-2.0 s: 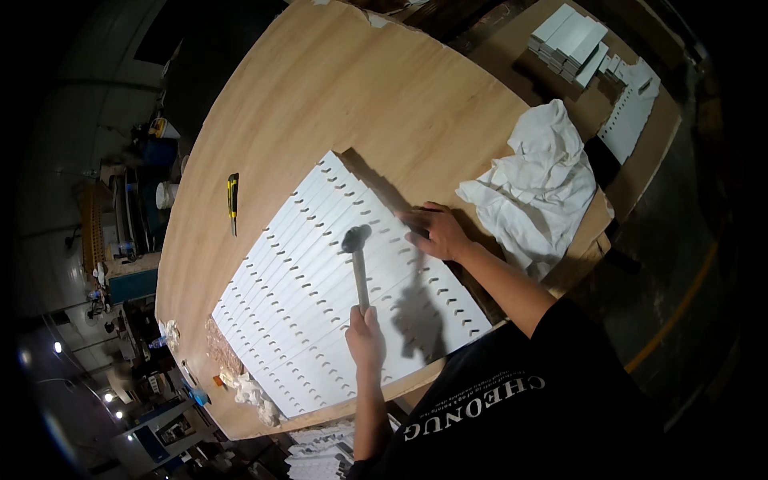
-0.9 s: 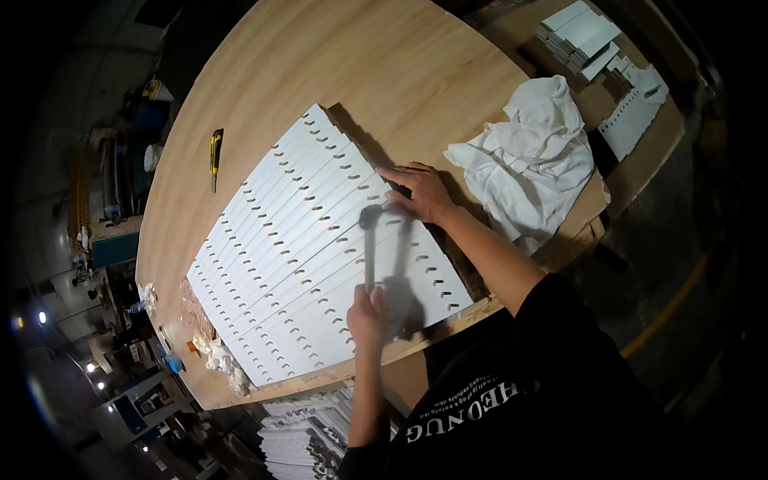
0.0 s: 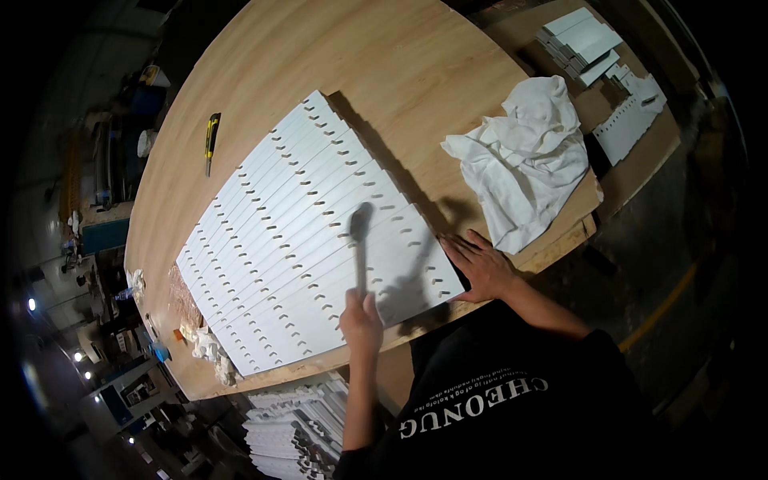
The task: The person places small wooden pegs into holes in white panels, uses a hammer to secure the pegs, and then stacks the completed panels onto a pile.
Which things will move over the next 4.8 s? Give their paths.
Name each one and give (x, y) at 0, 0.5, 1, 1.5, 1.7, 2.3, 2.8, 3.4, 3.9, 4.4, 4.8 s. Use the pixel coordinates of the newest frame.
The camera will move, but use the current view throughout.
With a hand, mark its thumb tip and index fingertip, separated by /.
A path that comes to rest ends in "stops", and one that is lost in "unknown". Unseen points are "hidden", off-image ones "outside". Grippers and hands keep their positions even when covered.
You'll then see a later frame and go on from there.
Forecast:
hammer with wooden handle: (360, 250) (363, 253) (377, 251) (371, 278) (374, 274) (383, 285) (402, 293) (409, 303) (403, 332) (412, 327) (416, 354)
left hand: (365, 291)/(363, 294) (371, 300)/(367, 303) (377, 295)/(372, 301) (381, 310)/(377, 314) (375, 315)/(375, 319) (384, 325)/(381, 327) (395, 331)/(388, 334) (404, 341)/(397, 341) (405, 355)/(398, 355) (408, 362)/(399, 359) (415, 371)/(404, 373)

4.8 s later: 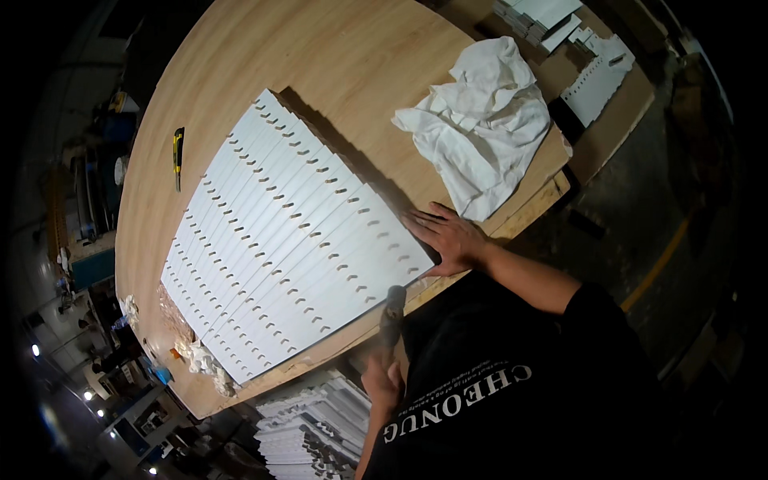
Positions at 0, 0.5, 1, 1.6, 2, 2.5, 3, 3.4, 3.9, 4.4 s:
hammer with wooden handle: (389, 336) (388, 202) (406, 101) (246, 283) (246, 283) (246, 283) (246, 283) hidden hidden hidden
bundle of white pegged slats: (300, 319) (300, 319) (300, 319) (281, 323) (298, 331) (269, 357) (282, 353) (223, 425) (196, 459) (211, 473)
left hand: (396, 355)/(386, 358) (446, 239)/(421, 217) (324, 342)/(319, 334) (226, 343)/(231, 342) (268, 377)/(236, 349) (272, 383)/(242, 349) (255, 404)/(235, 371) (232, 426)/(200, 405) (212, 444)/(187, 453) (230, 462)/(222, 478)
right hand: (423, 272)/(407, 218) (439, 155)/(403, 148) (402, 101)/(397, 67) (343, 298)/(362, 304) (364, 304)/(387, 303) unknown

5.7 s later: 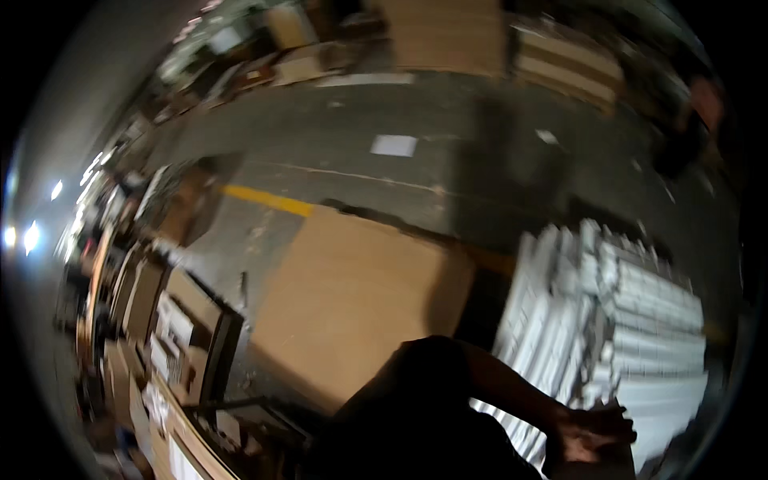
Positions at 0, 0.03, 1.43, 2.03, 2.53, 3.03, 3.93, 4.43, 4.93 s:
bundle of white pegged slats: (594, 466) (596, 456) (662, 292) (671, 292) (671, 300) (667, 300) (661, 304) stops
left hand: (581, 473)/(616, 453) (594, 458)/(623, 443) (563, 284)/(582, 248) (623, 301)/(635, 273) (632, 302)/(638, 281) (627, 308)/(637, 283) (623, 285)/(638, 279) (621, 282)/(628, 270) (622, 285)/(628, 268)

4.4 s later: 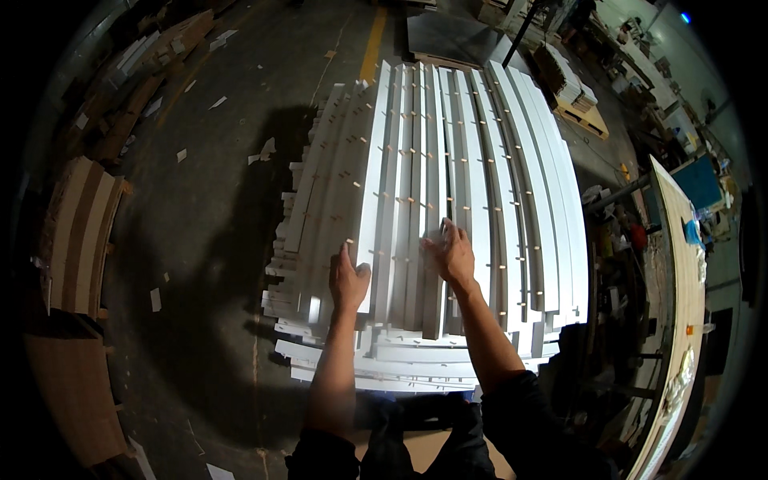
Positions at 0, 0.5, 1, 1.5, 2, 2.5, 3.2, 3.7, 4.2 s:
bundle of white pegged slats: (404, 182) (403, 178) (422, 185) (463, 186) (463, 186) hidden hidden hidden hidden
bundle of white pegged slats: hidden hidden hidden (648, 467) (648, 467) (648, 467) (649, 471) (647, 476) outside
left hand: (367, 266)/(344, 247) (372, 265)/(339, 243) (414, 289)/(383, 267) (439, 261)/(427, 250) (579, 391)/(586, 372) outside (655, 433)/(662, 422) (650, 435)/(656, 436) (633, 453)/(646, 447)
right hand: (432, 239)/(450, 217) (434, 243)/(449, 218) (443, 294)/(459, 265) outside outside outside/(631, 464) outside outside (623, 464)/(625, 451)

